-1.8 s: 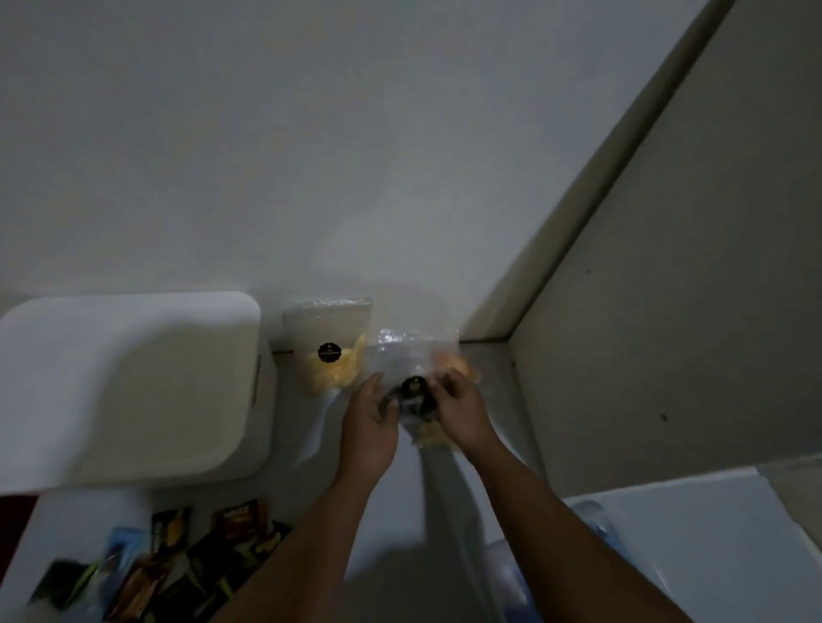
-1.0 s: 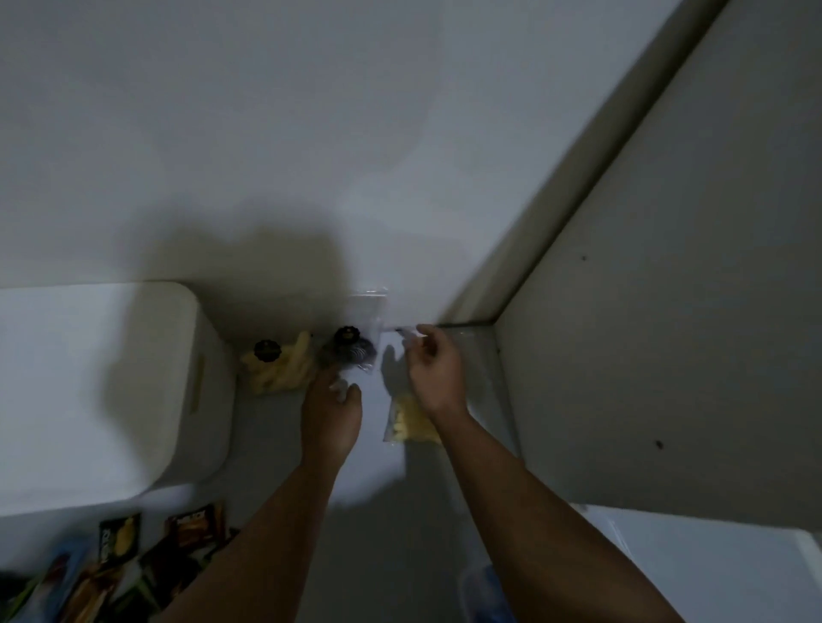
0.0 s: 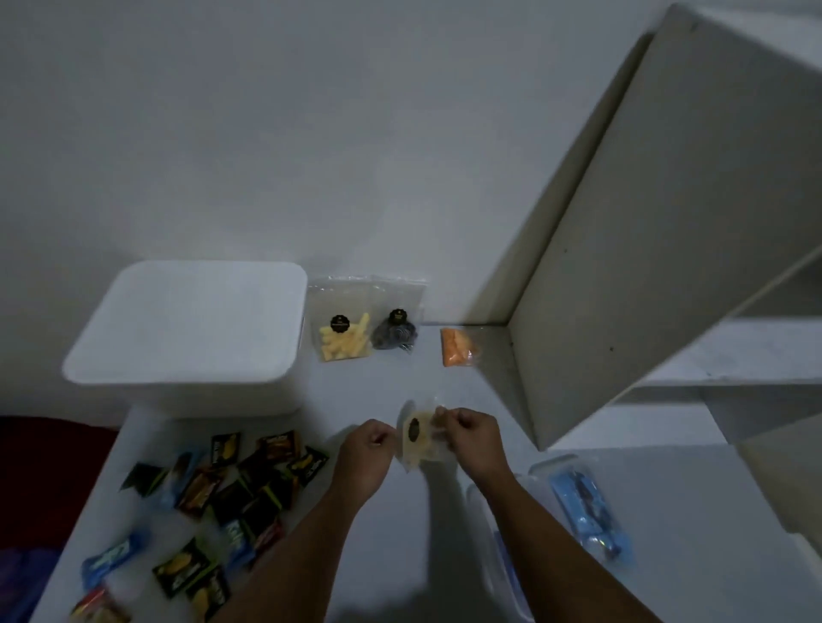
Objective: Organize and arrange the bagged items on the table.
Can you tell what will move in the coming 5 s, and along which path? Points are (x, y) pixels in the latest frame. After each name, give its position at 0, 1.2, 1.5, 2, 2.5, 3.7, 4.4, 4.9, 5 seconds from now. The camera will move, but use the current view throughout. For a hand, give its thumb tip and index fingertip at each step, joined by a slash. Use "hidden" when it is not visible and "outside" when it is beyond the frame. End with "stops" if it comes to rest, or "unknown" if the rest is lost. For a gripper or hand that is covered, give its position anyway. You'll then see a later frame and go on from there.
small bag of pale yellow sticks: (421, 434) outside outside outside outside outside (390, 620) (448, 445) (446, 417)
left hand: (393, 440)/(397, 446) outside outside outside outside outside (371, 574)/(387, 602) (430, 396)/(444, 408) (432, 367)/(442, 377)
right hand: (442, 417)/(435, 431) outside outside outside outside outside (411, 596)/(409, 608) (469, 421)/(463, 416) (469, 395)/(461, 392)

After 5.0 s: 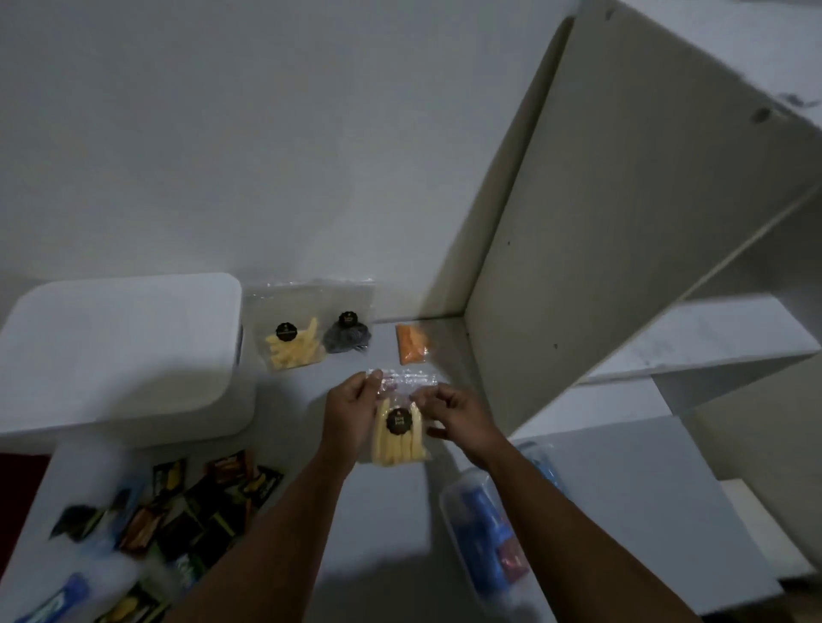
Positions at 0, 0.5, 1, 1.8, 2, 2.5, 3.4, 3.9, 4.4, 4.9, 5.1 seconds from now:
small bag of pale yellow sticks: (399, 423) (380, 324) (381, 327) (379, 327) (386, 320) stops
clear bag of orange snacks: (416, 343) (416, 343) (416, 343) (419, 343) (429, 348) (390, 412) outside outside outside outside outside
left hand: (378, 377)/(390, 386) (375, 336)/(368, 331) (379, 342)/(367, 335) (391, 345)/(381, 338) (389, 339)/(386, 330) (377, 400)/(390, 413) outside outside (150, 613)/(176, 601) outside outside
right hand: (420, 401)/(412, 398) (400, 312)/(392, 310) (420, 314)/(413, 301) (425, 342)/(452, 349) (449, 346)/(452, 349) (385, 390)/(384, 393) outside (246, 597)/(251, 603) (216, 607)/(217, 602) outside outside

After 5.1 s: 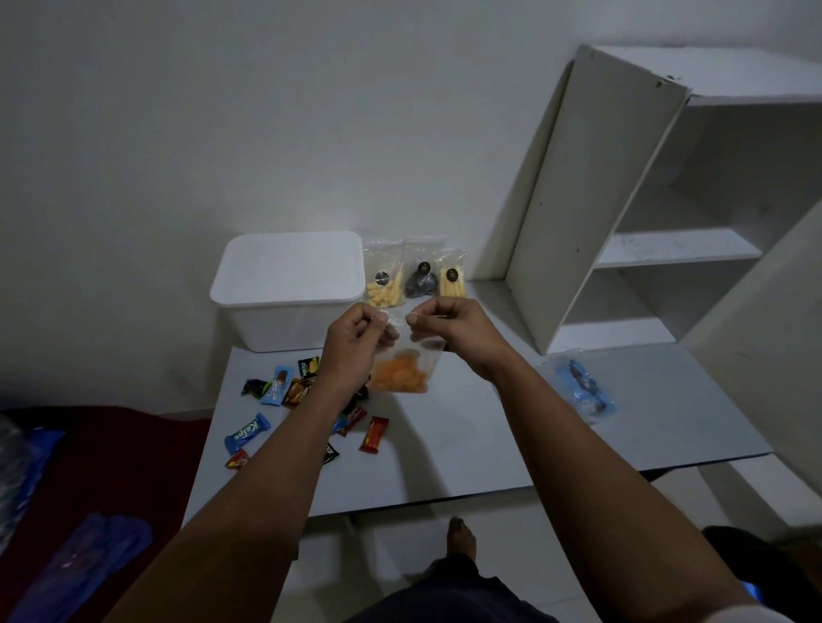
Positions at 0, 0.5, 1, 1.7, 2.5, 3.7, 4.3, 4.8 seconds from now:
clear bag of orange snacks: (402, 362) (403, 363) (405, 355) (402, 366) (472, 365) (607, 374) (602, 373) (583, 366)
left hand: (381, 318)/(387, 327) (384, 317)/(393, 326) (382, 312)/(394, 325) (396, 318)/(403, 326) (448, 319)/(461, 340) (577, 324)/(599, 344) (577, 334)/(597, 347) (569, 331)/(579, 354)
right hand: (411, 321)/(412, 325) (416, 319)/(417, 323) (432, 313)/(433, 315) (411, 320)/(409, 322) (497, 324)/(491, 327) (602, 335)/(592, 335) (605, 336)/(601, 343) (589, 325)/(581, 335)

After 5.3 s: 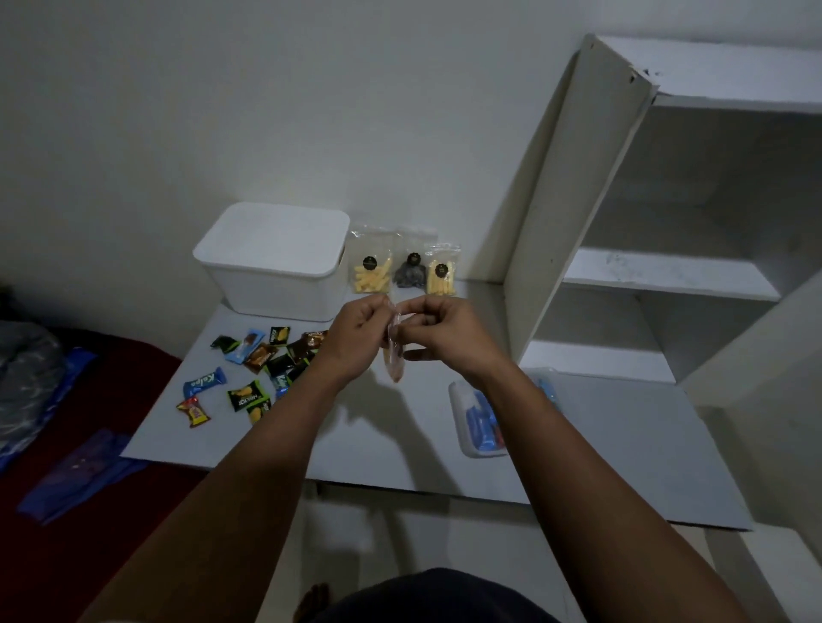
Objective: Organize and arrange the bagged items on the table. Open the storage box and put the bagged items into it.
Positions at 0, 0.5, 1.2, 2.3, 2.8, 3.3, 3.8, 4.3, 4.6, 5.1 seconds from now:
clear bag of orange snacks: (394, 351) (304, 303) (279, 325) (280, 317) (304, 309) (311, 318) (385, 337) (462, 307) (474, 278) (470, 281)
left hand: (386, 307)/(390, 329) (289, 309)/(281, 324) (250, 267)/(255, 284) (241, 254)/(261, 276) (259, 255)/(284, 263) (276, 275)/(297, 281) (365, 323)/(368, 323) (448, 294)/(451, 291) (467, 274)/(458, 264) (448, 295)/(445, 289)
right hand: (400, 332)/(398, 317) (298, 299)/(299, 296) (292, 281)/(286, 282) (281, 269)/(280, 282) (297, 262)/(292, 264) (313, 286)/(312, 269) (400, 315)/(395, 316) (479, 291)/(473, 293) (492, 266)/(487, 264) (482, 293)/(485, 292)

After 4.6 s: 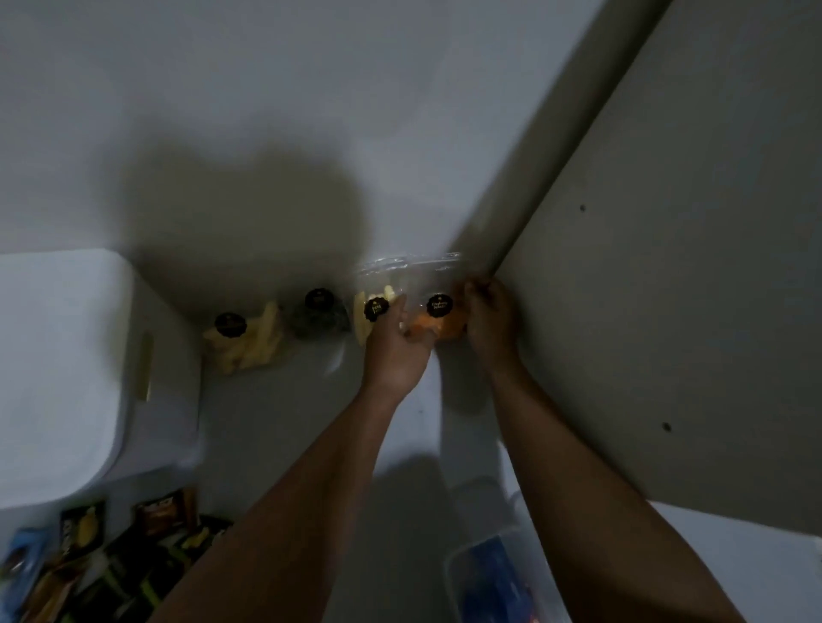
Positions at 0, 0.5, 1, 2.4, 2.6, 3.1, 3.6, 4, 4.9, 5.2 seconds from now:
white storage box lid: (26, 375) (26, 375) (26, 375) outside outside (343, 434) (376, 472) (365, 447) (369, 441) (368, 448)
left hand: (430, 329)/(407, 297) (401, 406)/(394, 382) outside outside outside (114, 578)/(131, 528) (272, 541)/(272, 536) (268, 520)/(245, 496) (284, 517)/(262, 491) (264, 553)/(254, 530)
right hand: (470, 292)/(461, 291) (461, 362)/(465, 349) (167, 415)/(186, 391) (56, 421)/(71, 428) (36, 410)/(75, 394) (471, 498)/(476, 502) (494, 504)/(490, 484) (469, 484)/(467, 449) (454, 483)/(474, 475) (437, 475)/(461, 451)

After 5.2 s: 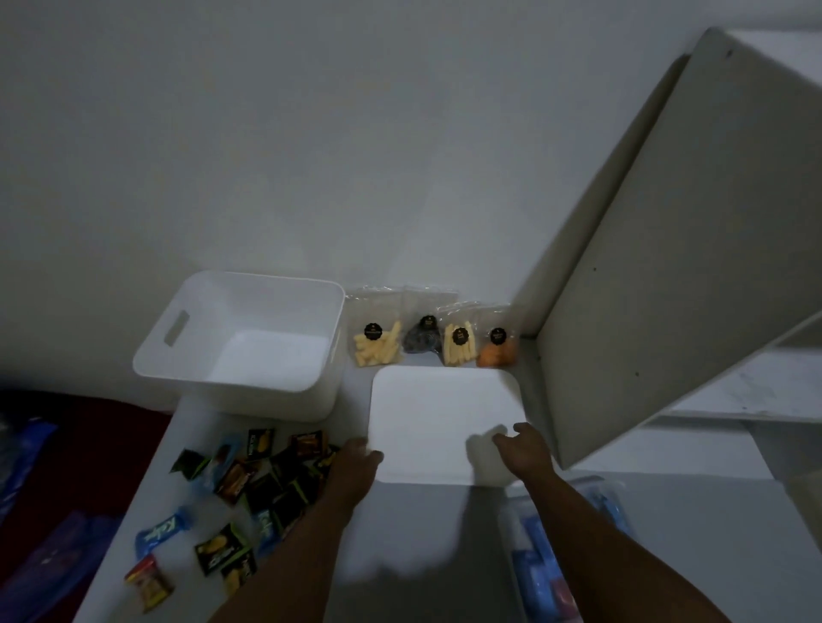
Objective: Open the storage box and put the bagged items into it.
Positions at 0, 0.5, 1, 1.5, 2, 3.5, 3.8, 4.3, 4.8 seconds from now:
clear bag of dark snacks: (424, 329) (424, 329) (424, 329) (424, 329) (424, 329) (431, 298) (372, 289) (251, 313) (288, 315)
large bag of yellow puffs: (375, 334) (375, 334) (375, 334) (375, 334) (375, 334) (384, 303) (294, 284) (183, 314) (245, 316)
left hand: (385, 456)/(375, 450) (286, 481)/(293, 468) (194, 520)/(208, 500) (292, 463)/(304, 440) (386, 377)/(352, 350) (358, 315)/(364, 316) (255, 298)/(266, 297) (141, 324)/(151, 324) (218, 325)/(223, 321)
right hand: (498, 439)/(515, 433) (421, 487)/(446, 472) (337, 538)/(371, 517) (369, 461)/(396, 446) (410, 357)/(427, 352) (439, 311)/(432, 316) (398, 299)/(386, 302) (290, 315)/(275, 316) (302, 327)/(299, 324)

